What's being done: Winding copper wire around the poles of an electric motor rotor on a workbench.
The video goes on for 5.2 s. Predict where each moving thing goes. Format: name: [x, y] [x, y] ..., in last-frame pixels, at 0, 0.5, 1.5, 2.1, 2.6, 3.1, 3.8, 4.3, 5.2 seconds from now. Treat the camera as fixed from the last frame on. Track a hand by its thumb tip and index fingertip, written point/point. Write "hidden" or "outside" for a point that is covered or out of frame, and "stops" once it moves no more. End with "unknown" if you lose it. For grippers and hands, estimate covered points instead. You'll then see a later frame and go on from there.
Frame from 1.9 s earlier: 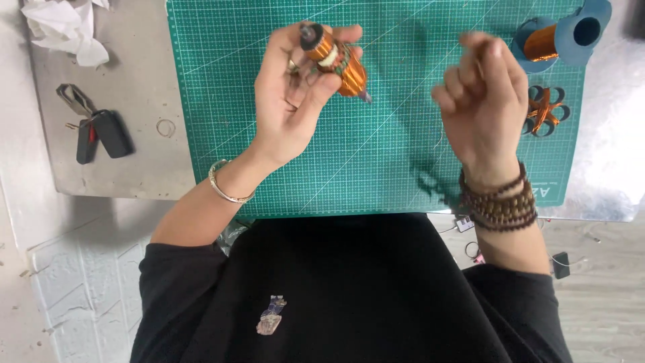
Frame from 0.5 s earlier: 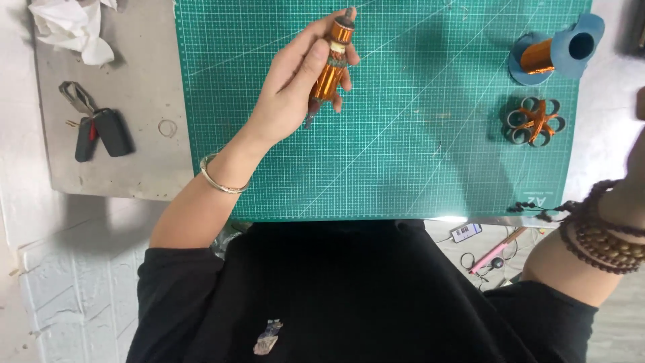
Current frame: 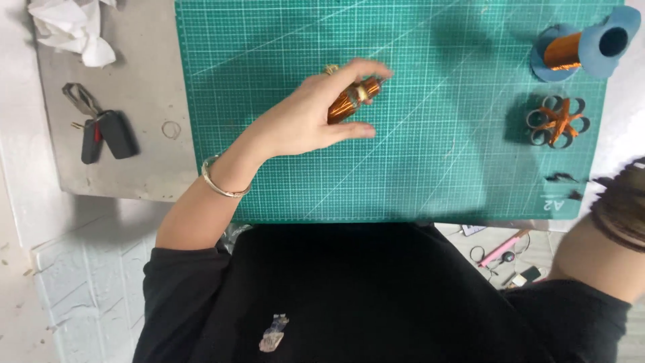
copper-wound motor rotor: [349, 102] [351, 93] [350, 87] [350, 87] [347, 79] [374, 86] [381, 101] [369, 73] [380, 118]
thin copper wire strand: hidden hidden [398, 73] [400, 82] [403, 73] hidden hidden [430, 101] [445, 129]
left hand: [371, 132]/[387, 71] [370, 112]/[372, 60] [336, 60]/[343, 54] [350, 63]/[348, 71] [344, 103]/[354, 59] [372, 105]/[380, 61] [385, 114]/[385, 79] [365, 92]/[377, 50] [378, 130]/[391, 94]

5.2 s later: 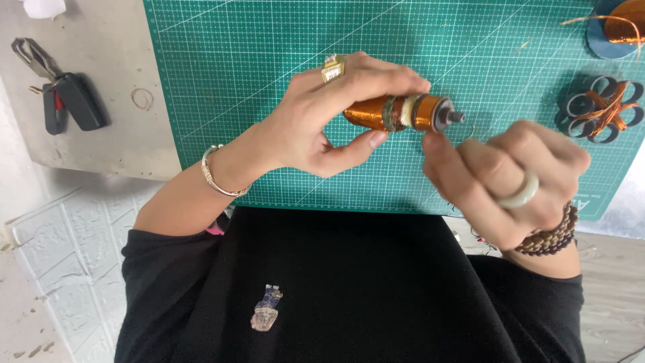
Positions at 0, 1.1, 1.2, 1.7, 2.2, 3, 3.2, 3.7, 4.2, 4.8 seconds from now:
copper-wound motor rotor: [391, 113] [399, 125] [402, 123] [406, 130] [409, 133] [409, 140] [405, 134] [396, 126] [395, 122] [385, 108]
thin copper wire strand: [474, 131] [482, 110] [480, 109] [473, 104] [470, 104] [468, 92] [466, 85] [456, 74] hidden hidden
left hand: [387, 126]/[408, 84] [394, 128]/[411, 98] [394, 128]/[413, 97] [396, 146]/[425, 100] [400, 146]/[428, 99] [401, 146]/[424, 109] [394, 143]/[419, 99] [395, 145]/[415, 88] [396, 140]/[419, 84] [388, 125]/[417, 73]
right hand: [443, 125]/[436, 141] [429, 152]/[434, 155] [431, 147]/[428, 149] [451, 135]/[419, 154] [475, 142]/[425, 160] [452, 147]/[417, 165] [462, 137]/[413, 155] [443, 131]/[426, 144] [429, 110]/[408, 132] [417, 103]/[406, 113]

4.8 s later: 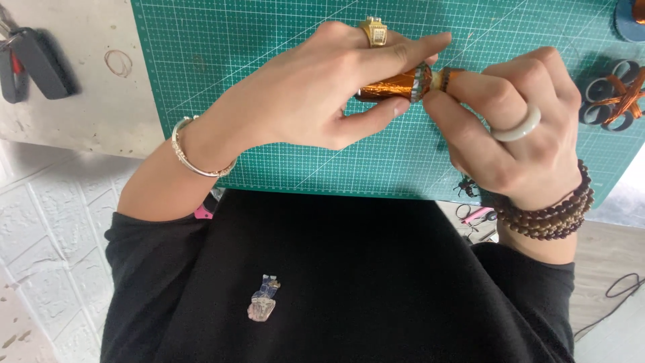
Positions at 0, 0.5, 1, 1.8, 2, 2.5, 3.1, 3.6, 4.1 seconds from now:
copper-wound motor rotor: [411, 85] [391, 42] [379, 32] [373, 30] stops
left hand: [411, 104]/[453, 44] [393, 63]/[412, 34] [389, 48]/[357, 48] [363, 52]/[357, 30] [364, 51]/[358, 28] [365, 49]/[348, 37] [364, 51]/[355, 31] stops
right hand: [448, 80]/[433, 92] [418, 43]/[429, 45] [409, 32]/[413, 36] [404, 25]/[410, 31] [405, 24]/[411, 30] [402, 28]/[406, 34] [404, 28]/[410, 36] [406, 30]/[408, 32] [401, 28]/[404, 33]

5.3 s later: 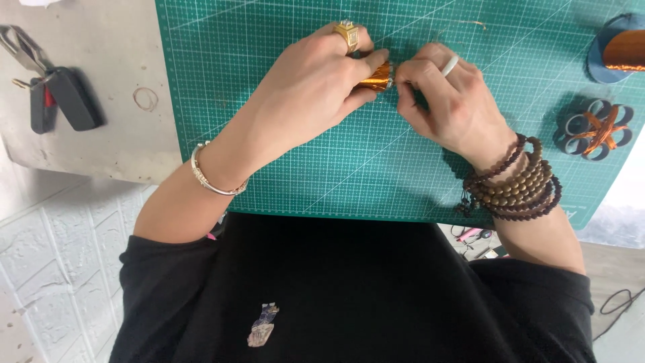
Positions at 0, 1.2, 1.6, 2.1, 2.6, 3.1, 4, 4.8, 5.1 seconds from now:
copper-wound motor rotor: [378, 77] [377, 77] [378, 76] [378, 76] [380, 76] [381, 79] [389, 83] stops
thin copper wire strand: [443, 25] [434, 33] [435, 39] [432, 44] [446, 31] [439, 46] [455, 62] [461, 52] [449, 70]
left hand: [374, 90]/[380, 62] [375, 87]/[377, 61] [374, 89]/[378, 59] [374, 90]/[381, 55] [372, 91]/[383, 53] [392, 97]/[395, 61] [397, 77]/[402, 64] [369, 31]/[368, 21] [423, 90]/[422, 81]
right hand: [405, 77]/[406, 83] [405, 77]/[404, 80] [409, 79]/[411, 79] [421, 76]/[419, 79] [423, 76]/[411, 78] [423, 80]/[425, 83] [435, 78]/[436, 88] [483, 56]/[484, 68] [433, 92]/[439, 94]

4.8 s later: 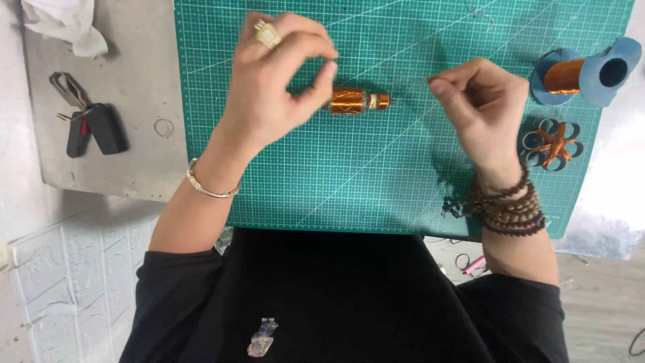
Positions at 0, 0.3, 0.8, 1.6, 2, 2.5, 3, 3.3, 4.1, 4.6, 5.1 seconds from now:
thin copper wire strand: [408, 80] [402, 94] [403, 86] [406, 78] [422, 73] [435, 74] [437, 71] [439, 71] [430, 73] [414, 73] [419, 72]
left hand: [334, 65]/[331, 58] [382, 109]/[380, 102] [369, 99]/[363, 101] [354, 98]/[347, 84] [352, 111]/[347, 91] [352, 112]/[346, 94] stops
right hand: [430, 84]/[432, 93] [393, 113]/[398, 114] [391, 111]/[399, 96] [387, 100]/[390, 101] [384, 100]/[384, 99] [380, 104]/[380, 101] [371, 108]/[372, 103] [376, 102]/[379, 103] [375, 101]/[377, 104] [379, 112]/[379, 106] [387, 107]/[386, 106]

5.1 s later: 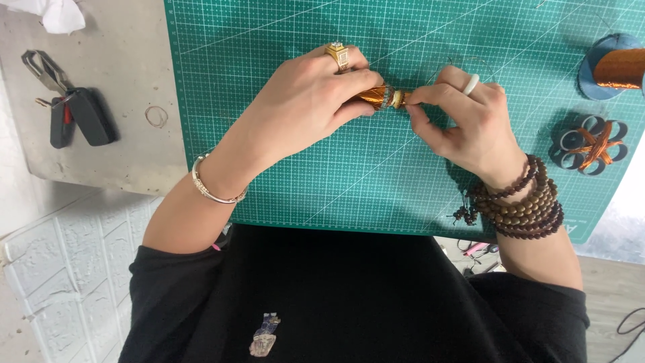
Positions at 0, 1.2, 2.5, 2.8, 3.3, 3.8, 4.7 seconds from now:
thin copper wire strand: [456, 61] [476, 61] [475, 62] [475, 63] stops
right hand: [413, 100]/[413, 99] [396, 101]/[398, 104] [402, 103]/[408, 95] [405, 96]/[407, 100] [400, 95]/[403, 96] [397, 96]/[398, 99] [393, 98]/[398, 101]

